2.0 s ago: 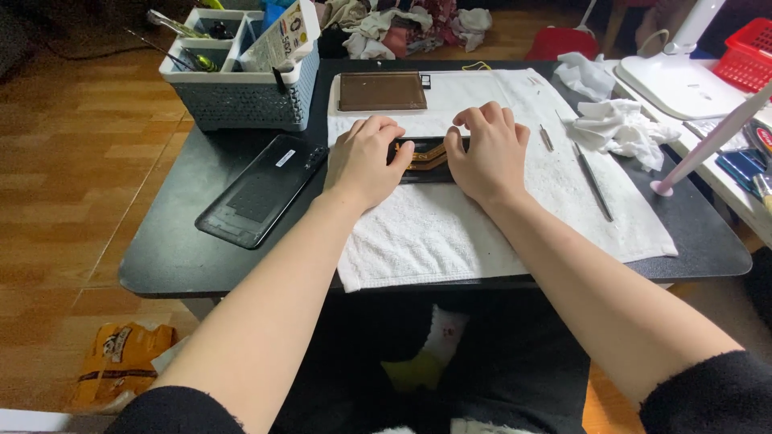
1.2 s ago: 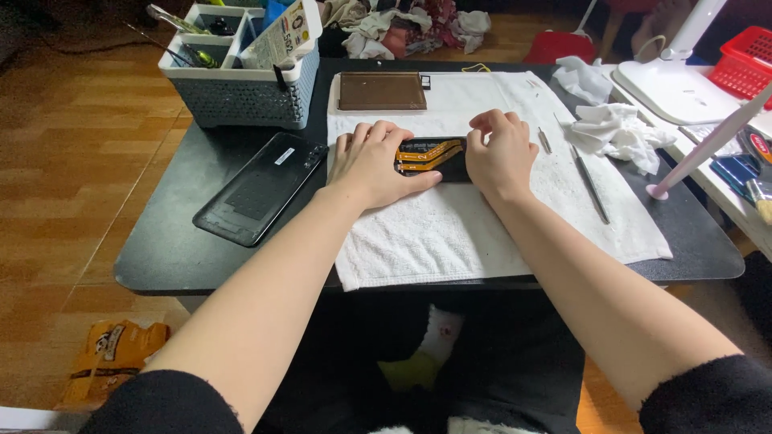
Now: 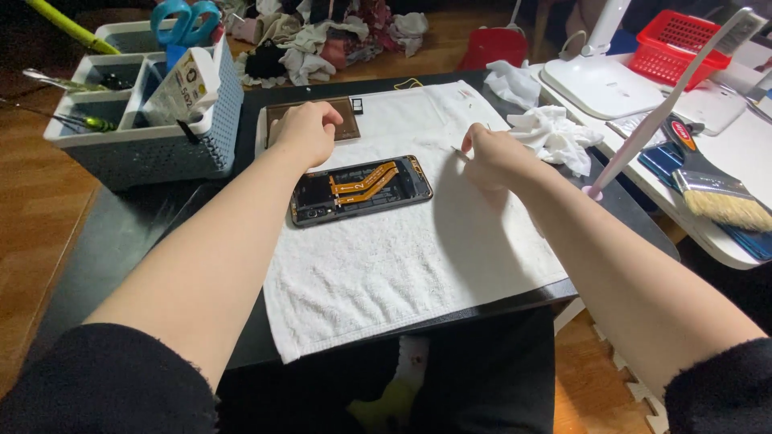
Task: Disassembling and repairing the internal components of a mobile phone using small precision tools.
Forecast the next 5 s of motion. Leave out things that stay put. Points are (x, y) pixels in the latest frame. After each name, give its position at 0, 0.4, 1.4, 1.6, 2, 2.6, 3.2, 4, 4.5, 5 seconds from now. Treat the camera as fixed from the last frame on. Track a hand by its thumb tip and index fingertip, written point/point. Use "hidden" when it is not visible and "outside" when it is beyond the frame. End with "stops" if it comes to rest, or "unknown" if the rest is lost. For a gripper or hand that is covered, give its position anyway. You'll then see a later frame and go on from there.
small silver precision screwdriver: (463, 156) (415, 132) (395, 124) (392, 122) (393, 115) (401, 117) (397, 124) (384, 102) stops
left hand: (328, 127)/(340, 122) (343, 125)/(345, 124) (331, 124)/(335, 128) (326, 123)/(330, 128) (326, 117)/(327, 115) (352, 122)/(354, 116) (371, 129)/(380, 121) (378, 97)/(376, 101) stops
right hand: (482, 172)/(469, 152) (429, 153)/(416, 146) (410, 137)/(399, 142) (408, 135)/(396, 139) (407, 132)/(399, 121) (420, 83)/(406, 102) (416, 94)/(405, 114) (399, 92)/(391, 103) stops

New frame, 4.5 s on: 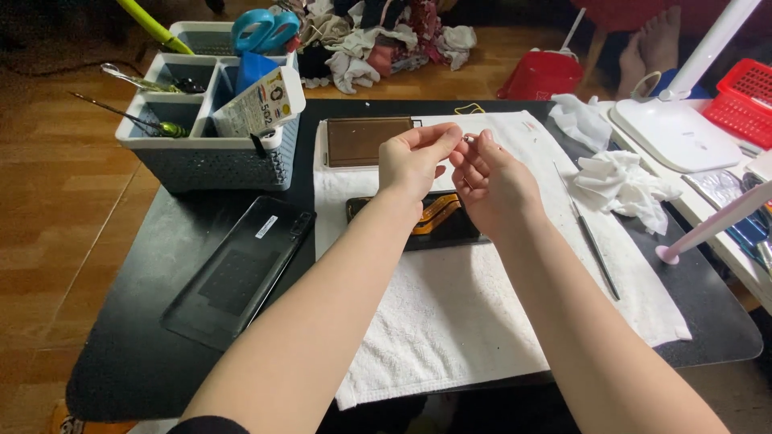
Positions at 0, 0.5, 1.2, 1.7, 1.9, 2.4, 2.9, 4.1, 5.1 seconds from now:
small silver precision screwdriver: (472, 139) (472, 140) (478, 138) (503, 143) (518, 145) (491, 170) (480, 172) stops
left hand: (461, 126)/(453, 128) (462, 129)/(454, 131) (463, 127)/(454, 128) (480, 139)/(456, 129) (490, 155)/(467, 151) (467, 209)/(458, 196) (470, 208)/(456, 198) stops
right hand: (484, 126)/(469, 138) (484, 126)/(470, 139) (488, 120)/(471, 138) (511, 125)/(492, 140) (524, 123)/(509, 146) (484, 163)/(480, 173) (480, 169)/(475, 175) (474, 169)/(474, 180) (480, 172)/(476, 183)

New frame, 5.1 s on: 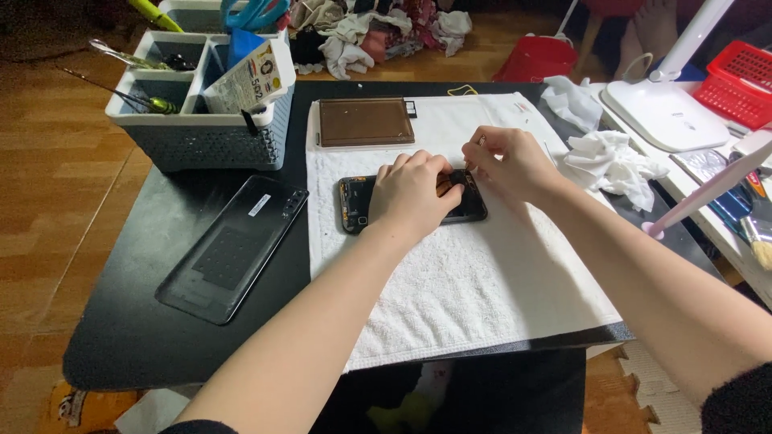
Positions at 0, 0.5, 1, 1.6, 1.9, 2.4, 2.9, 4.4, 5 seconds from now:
left hand: (465, 185)/(450, 175) (463, 186)/(448, 175) (461, 187)/(451, 171) (460, 187)/(454, 168) (460, 191)/(451, 169) (459, 191)/(451, 169) (458, 192)/(450, 172) (459, 191)/(448, 171) (478, 221)/(445, 166)
right hand: (472, 150)/(468, 161) (465, 149)/(471, 161) (459, 151)/(474, 161) (476, 160)/(473, 154) (457, 153)/(477, 157) (457, 158)/(477, 163) (463, 157)/(470, 154) (453, 158)/(473, 166) (455, 159)/(475, 168)

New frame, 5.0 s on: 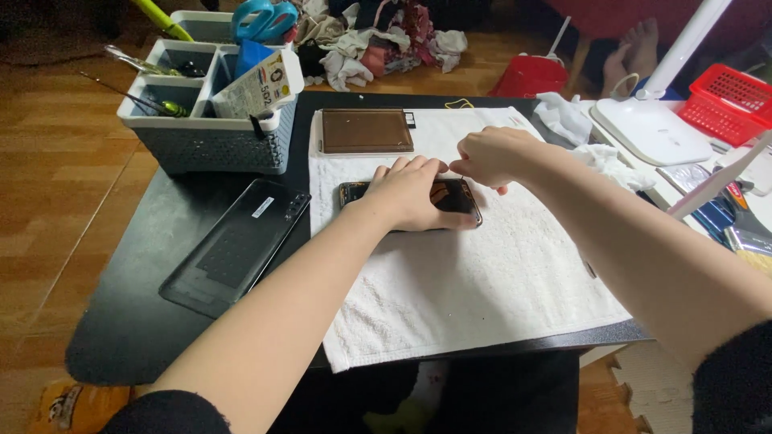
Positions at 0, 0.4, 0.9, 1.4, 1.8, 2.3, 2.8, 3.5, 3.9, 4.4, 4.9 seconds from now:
small silver precision screwdriver: (464, 174) (463, 174) (477, 149) (484, 172) (489, 173) (487, 173) (494, 168) (500, 155) (488, 154) (504, 152) (497, 156)
left hand: (475, 223)/(443, 172) (470, 236)/(442, 177) (468, 232)/(445, 174) (394, 138)/(396, 132) (386, 141)/(391, 143) (388, 145)/(388, 149) (403, 139)/(399, 145) (461, 148)/(462, 137) (471, 150)/(459, 143) (486, 142)/(473, 135) (472, 148)/(461, 141)
right hand: (453, 166)/(472, 174) (459, 169)/(471, 168) (471, 146)/(478, 150) (480, 165)/(480, 166) (474, 172)/(477, 170) (474, 173)/(476, 172) (483, 167)/(498, 167) (499, 143)/(488, 149) (489, 138)/(477, 151) (502, 136)/(486, 150) (494, 139)/(476, 153)

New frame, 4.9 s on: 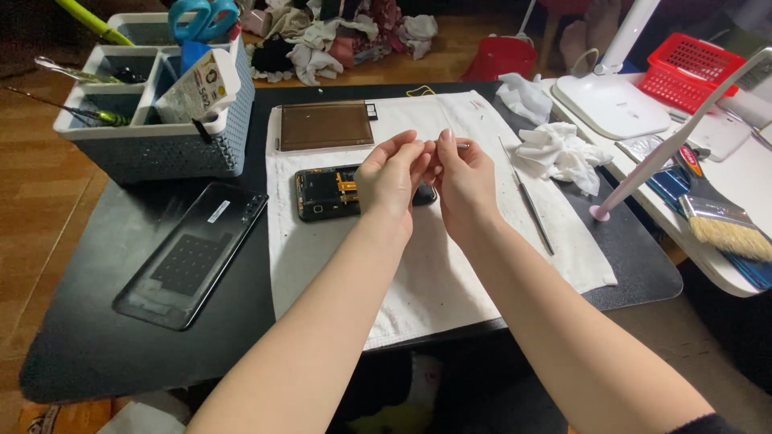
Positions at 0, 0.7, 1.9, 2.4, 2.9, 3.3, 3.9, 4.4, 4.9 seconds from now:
small silver precision screwdriver: (452, 146) (449, 142) (458, 139) (442, 175) stops
left hand: (426, 140)/(415, 134) (424, 140)/(413, 134) (444, 148)/(427, 140) (396, 180)/(393, 174) (401, 183)/(392, 171) (403, 185)/(394, 174) (414, 189)/(395, 174) stops
right hand: (447, 129)/(432, 145) (443, 129)/(431, 140) (457, 117)/(452, 138) (433, 180)/(433, 193) (431, 181)/(431, 190) (439, 177)/(434, 187) (438, 182)/(432, 190) stops

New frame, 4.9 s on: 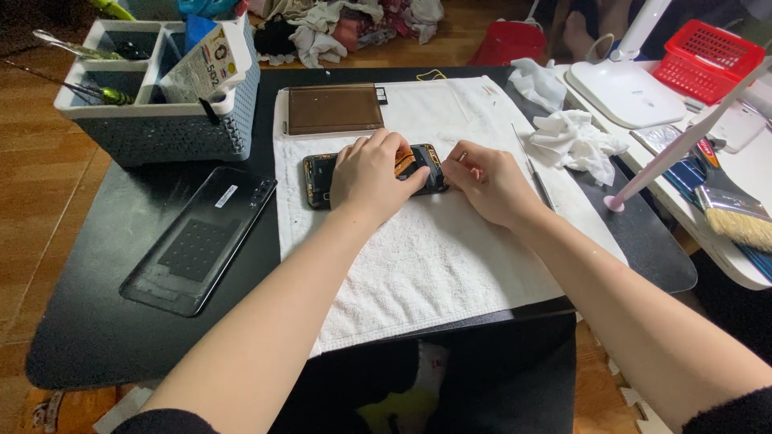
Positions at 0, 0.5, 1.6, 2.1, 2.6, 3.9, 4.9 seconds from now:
left hand: (427, 172)/(407, 157) (429, 172)/(406, 156) (434, 172)/(406, 157) (432, 172)/(406, 158) (434, 171)/(406, 159) (451, 183)/(442, 123) (451, 187)/(445, 123)
right hand: (449, 166)/(443, 172) (448, 168)/(446, 173) (442, 151)/(470, 180) (439, 149)/(462, 180) (432, 150)/(471, 185) (444, 155)/(466, 183) (444, 158)/(471, 176)

